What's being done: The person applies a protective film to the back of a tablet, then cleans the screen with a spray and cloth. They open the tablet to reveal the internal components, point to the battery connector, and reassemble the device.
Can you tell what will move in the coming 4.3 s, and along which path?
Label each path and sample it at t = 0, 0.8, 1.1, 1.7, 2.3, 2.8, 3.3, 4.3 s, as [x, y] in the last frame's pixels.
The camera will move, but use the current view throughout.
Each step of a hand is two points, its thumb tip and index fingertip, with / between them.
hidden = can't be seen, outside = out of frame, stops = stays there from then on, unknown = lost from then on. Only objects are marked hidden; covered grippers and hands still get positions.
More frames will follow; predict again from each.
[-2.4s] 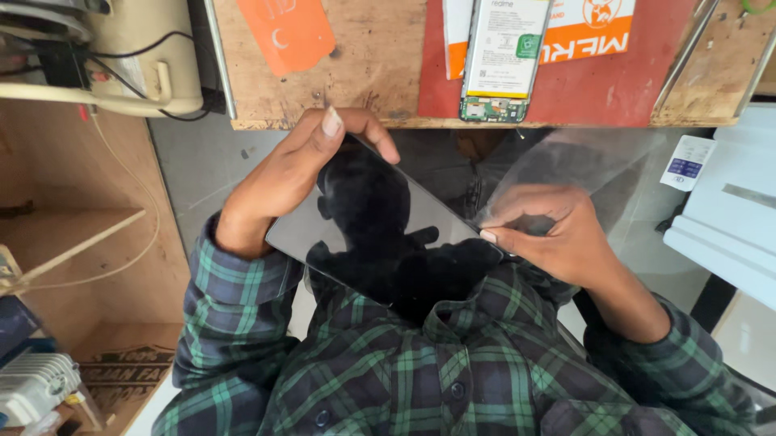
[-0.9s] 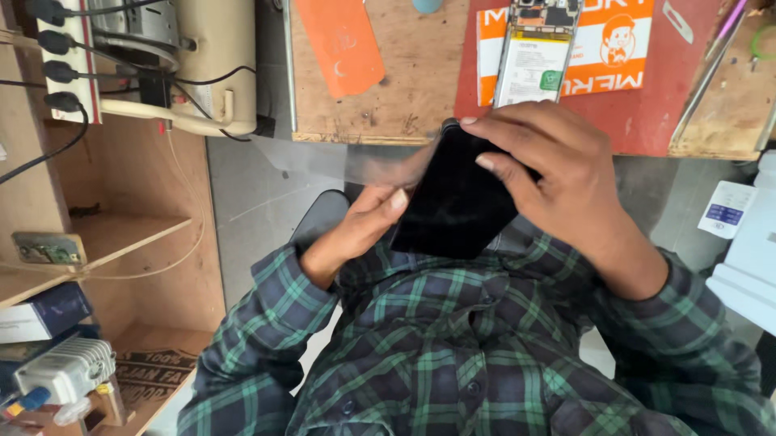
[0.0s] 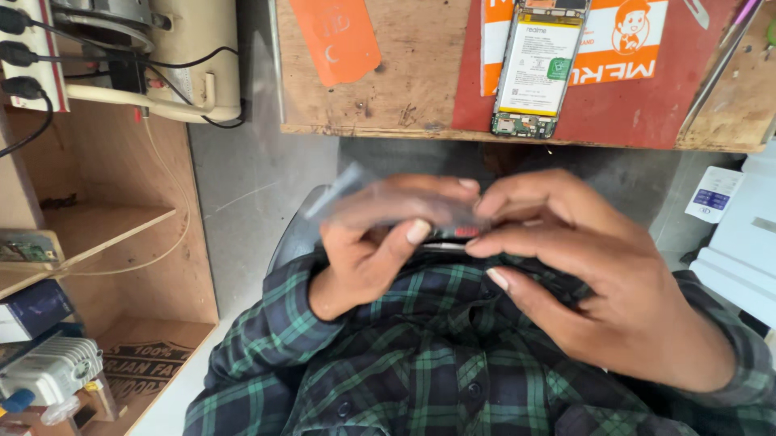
tablet screen panel: [446, 246] [493, 329] [488, 346] [490, 344] [470, 288] [465, 277] [463, 278] [457, 313]
tablet body with red and black back: [455, 230] [489, 276] [484, 283] [486, 276] [503, 239] [487, 218] [484, 217] [466, 243]
clear plastic film: [376, 200] [380, 361] [406, 372] [403, 361] [287, 312] [263, 295] [260, 292] hidden
left hand: [424, 221]/[443, 213] [453, 337]/[446, 301] [435, 358]/[448, 321] [436, 346]/[440, 309] [433, 236]/[421, 225] [426, 224]/[421, 201] [428, 220]/[418, 200] [329, 69]/[317, 37]
right hand: [496, 273]/[476, 245] [539, 357]/[542, 334] [530, 373]/[541, 354] [518, 377]/[526, 358] [513, 333]/[516, 314] [517, 322]/[524, 305] [515, 327]/[519, 308] [514, 360]/[508, 348]

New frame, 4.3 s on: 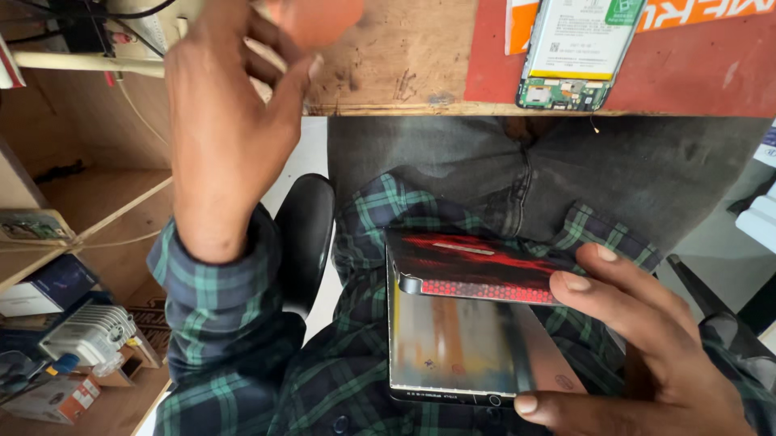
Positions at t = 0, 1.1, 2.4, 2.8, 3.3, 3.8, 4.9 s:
tablet screen panel: [467, 349] [461, 339] [474, 304] [478, 304] [487, 317] [470, 406] [239, 82]
tablet body with red and black back: [479, 264] [468, 260] [517, 238] [517, 236] [524, 245] [508, 312] hidden
opened phone with exposed battery: [578, 46] [578, 46] [578, 46] [578, 46] [578, 46] [578, 46] [589, 19]
orange and white Mercury package: [643, 18] [643, 18] [643, 18] [643, 18] [643, 18] [643, 18] outside
left hand: [304, 57]/[282, 18] [384, 197]/[342, 110] [441, 236]/[430, 230] [443, 242]/[429, 238] [447, 272]/[438, 253] [431, 327]/[414, 321] [206, 134]/[141, 129]
right hand: [533, 410]/[526, 403] [529, 395]/[521, 385] [549, 355]/[559, 340] [552, 356]/[559, 342] [554, 370]/[566, 348] outside/[559, 393] [527, 101]/outside

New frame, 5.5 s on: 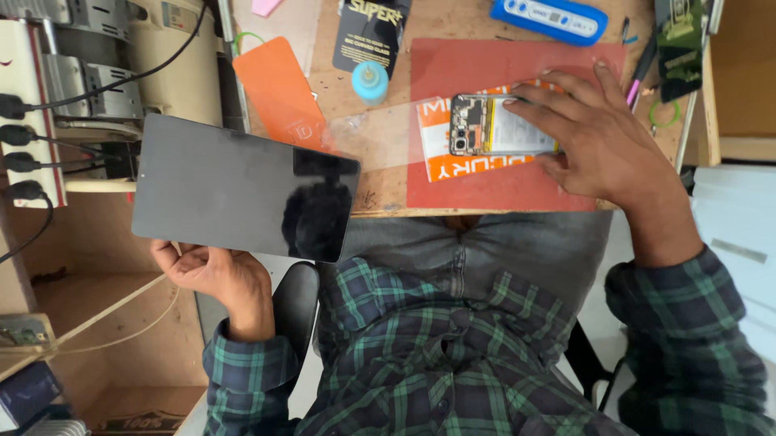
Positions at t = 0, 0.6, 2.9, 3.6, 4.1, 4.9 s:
tablet screen panel: [246, 188] [279, 184] [326, 164] stops
opened phone with exposed battery: [509, 125] [579, 109] stops
orange and white Mercury package: [497, 139] [520, 118] stops
light blue squeeze bottle: [370, 81] [370, 81] [443, 210] [455, 195] [476, 174] [461, 192]
left hand: [217, 215]/[173, 218] [249, 232]/[203, 226] [248, 162]/[220, 156] [250, 159]/[197, 151] [245, 158]/[219, 148] [244, 156]/[219, 150]
right hand: [539, 167]/[511, 107] [463, 147]/[475, 43] [440, 223]/[431, 193] [453, 206]/[449, 178] [477, 187]/[473, 154] [464, 204]/[461, 172]

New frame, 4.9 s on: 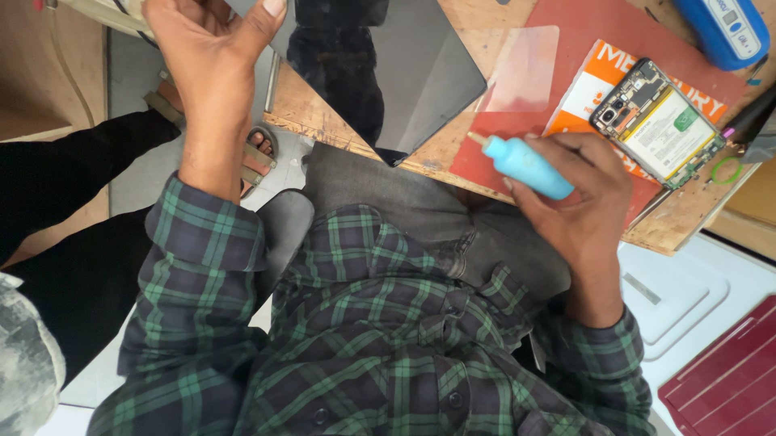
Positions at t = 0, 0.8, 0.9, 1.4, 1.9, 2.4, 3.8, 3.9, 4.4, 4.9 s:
tablet screen panel: [378, 67] [370, 53] [370, 51] [352, 19] [375, 32] [381, 49] [389, 67] [390, 67] [422, 66] [532, 85]
tablet body with red and black back: hidden hidden hidden [454, 120] [462, 127] [444, 149] [445, 152] [445, 153] [475, 158] [512, 155]
clear plastic film: [515, 70] [515, 70] [515, 70] [515, 70] [526, 58] [535, 47] hidden hidden hidden hidden
opened phone with exposed battery: [657, 124] [657, 124] [657, 124] [657, 124] [657, 124] [657, 124] [649, 106] [659, 109] [689, 121] outside
orange and white Mercury package: [630, 111] [630, 111] [630, 111] [630, 111] [630, 111] [630, 111] [691, 100] [704, 103] [707, 130] outside
light blue squeeze bottle: [530, 167] [605, 89] [617, 66] outside outside outside stops
left hand: [279, 1]/outside outside/[260, 2] outside outside [291, 33]/[282, 15] [294, 28]/[274, 48] [305, 20]/[300, 29] [304, 20]/[300, 25] [346, 29]/[346, 22] [460, 58]/[449, 69]
right hand: [512, 180]/[534, 144] [578, 121]/[628, 64] [589, 98]/[641, 43] outside outside [548, 71]/outside [624, 160]/[678, 70] [622, 161]/[695, 63] [638, 163]/[729, 92] [742, 75]/outside

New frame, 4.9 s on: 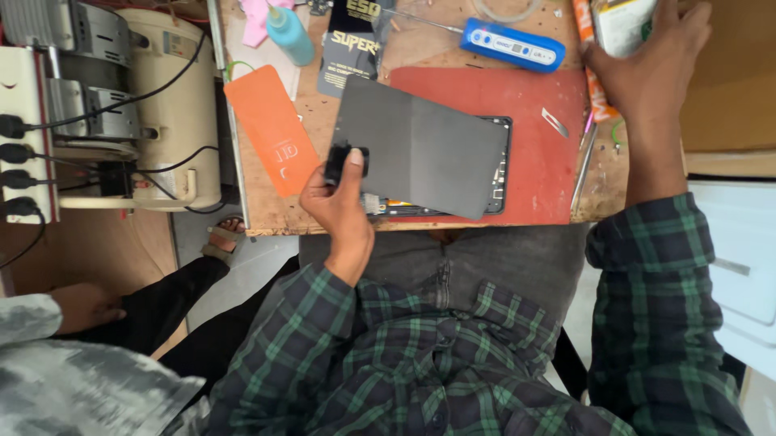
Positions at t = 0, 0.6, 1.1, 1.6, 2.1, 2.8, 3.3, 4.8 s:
tablet screen panel: [415, 148] [426, 148] [428, 158] [531, 111] [574, 125] [575, 153] [559, 162] [558, 151]
tablet body with red and black back: [449, 194] [415, 206] [430, 169] [445, 166] stops
opened phone with exposed battery: [624, 22] [618, 46] [618, 46] [618, 46] [618, 46] hidden hidden hidden
left hand: [353, 154]/[350, 164] [380, 164]/[374, 178] [384, 182]/[371, 189] [343, 175]/[364, 175] [367, 178]/[365, 163] [411, 262]/[405, 207] stops
right hand: [602, 59]/outside [437, 219]/[431, 125] [451, 221]/[438, 133] [496, 216]/[521, 98] [521, 224]/[529, 138] [546, 206]/[544, 100] [552, 201]/[547, 83] [583, 229]/[564, 90]

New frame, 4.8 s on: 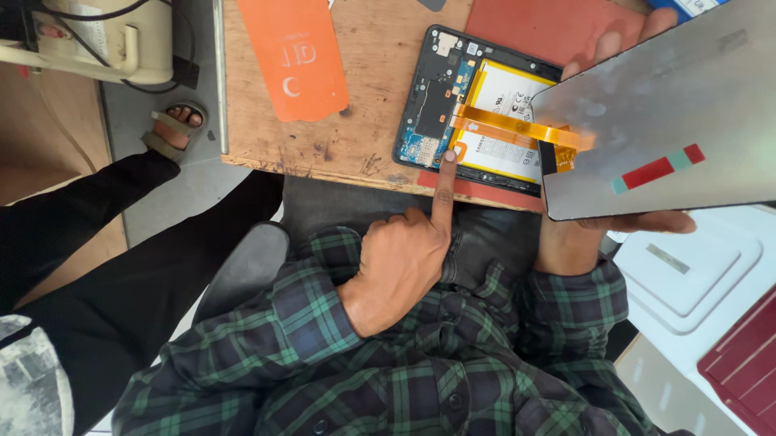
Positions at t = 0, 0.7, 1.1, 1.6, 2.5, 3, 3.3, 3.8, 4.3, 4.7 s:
tablet screen panel: [667, 133] [643, 132] [691, 121] [670, 121] [650, 127] [647, 130] [642, 127] [643, 134] [637, 132] [631, 133]
left hand: [424, 233]/[445, 158] [425, 235]/[437, 159] [432, 237]/[433, 156] [431, 225]/[438, 157] [426, 233]/[432, 159] [425, 230]/[428, 155] stops
right hand: [681, 239]/[691, 51] [638, 247]/[671, 55] [645, 241]/[668, 56] [644, 241]/[661, 55] [635, 244]/[664, 60] [635, 239]/[670, 59] [634, 237]/[668, 57] [642, 242]/[650, 56] [645, 242]/[653, 62] [642, 244]/[651, 65]

